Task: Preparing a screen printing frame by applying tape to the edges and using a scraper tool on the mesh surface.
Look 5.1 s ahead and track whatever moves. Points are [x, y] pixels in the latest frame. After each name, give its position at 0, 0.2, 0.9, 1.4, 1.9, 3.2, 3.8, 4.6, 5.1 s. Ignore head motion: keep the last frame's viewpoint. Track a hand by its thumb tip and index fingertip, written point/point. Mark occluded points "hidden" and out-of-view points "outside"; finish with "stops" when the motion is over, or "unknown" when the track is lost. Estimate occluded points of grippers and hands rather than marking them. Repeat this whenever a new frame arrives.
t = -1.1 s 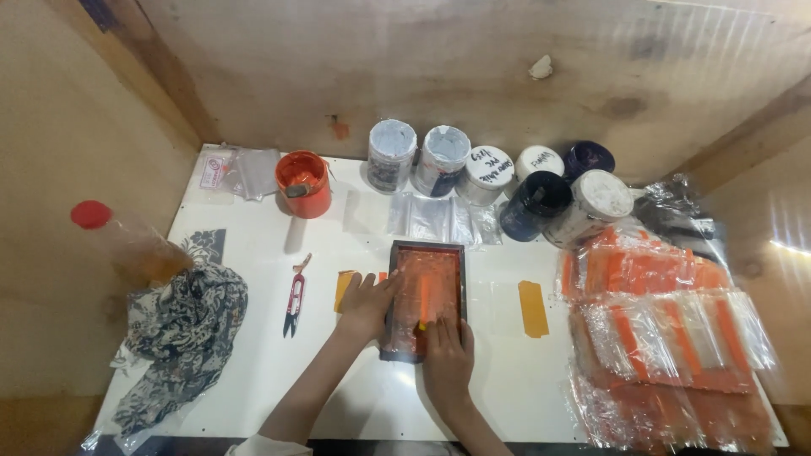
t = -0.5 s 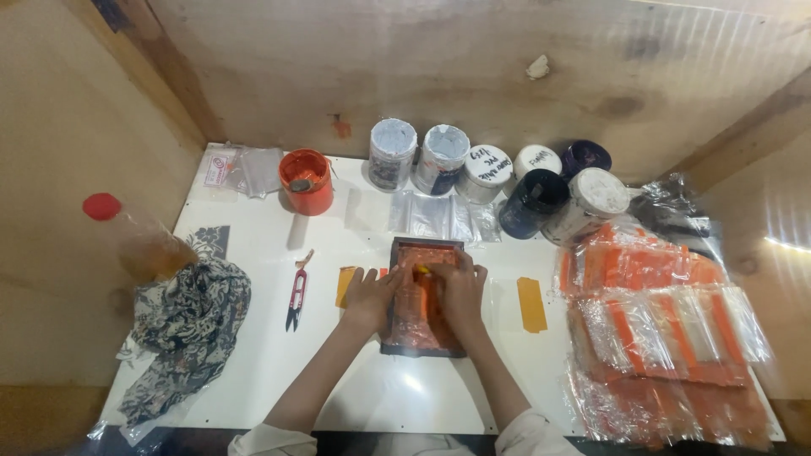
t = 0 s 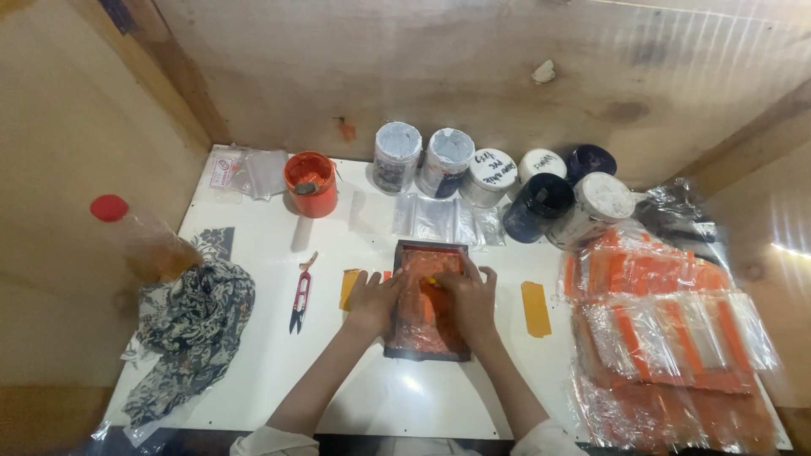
small yellow scraper: [433, 281] [431, 287] [433, 316] [433, 323] [431, 267] [432, 313] [438, 279] [426, 328] [428, 308]
left hand: [383, 347]/[405, 277] [383, 347]/[405, 276] [388, 344]/[406, 273] [387, 331]/[399, 292] [387, 316]/[400, 303] [391, 316]/[402, 305] [395, 326]/[402, 313] [400, 321]/[403, 320] [388, 332]/[397, 323]
right hand: [434, 284]/[435, 277] [427, 296]/[427, 287] [433, 335]/[431, 318] [441, 334]/[436, 326] [434, 273]/[432, 266] [428, 322]/[428, 313] [443, 274]/[436, 272] [438, 340]/[429, 327] [422, 319]/[423, 312]

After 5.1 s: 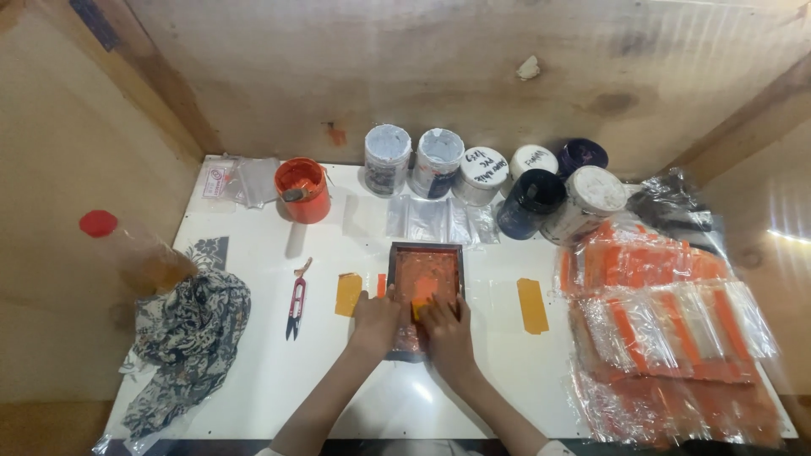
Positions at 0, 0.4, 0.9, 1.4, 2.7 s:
small yellow scraper: [421, 309] [432, 267] [418, 298] [426, 304] [431, 284]
left hand: [380, 335]/[389, 326] [382, 339]/[388, 327] [389, 331]/[394, 312] [400, 326]/[400, 311] [382, 327]/[390, 318]
right hand: [415, 320]/[416, 314] [432, 273]/[432, 268] [420, 310]/[416, 299] [438, 307]/[430, 298] [436, 296]/[429, 285]

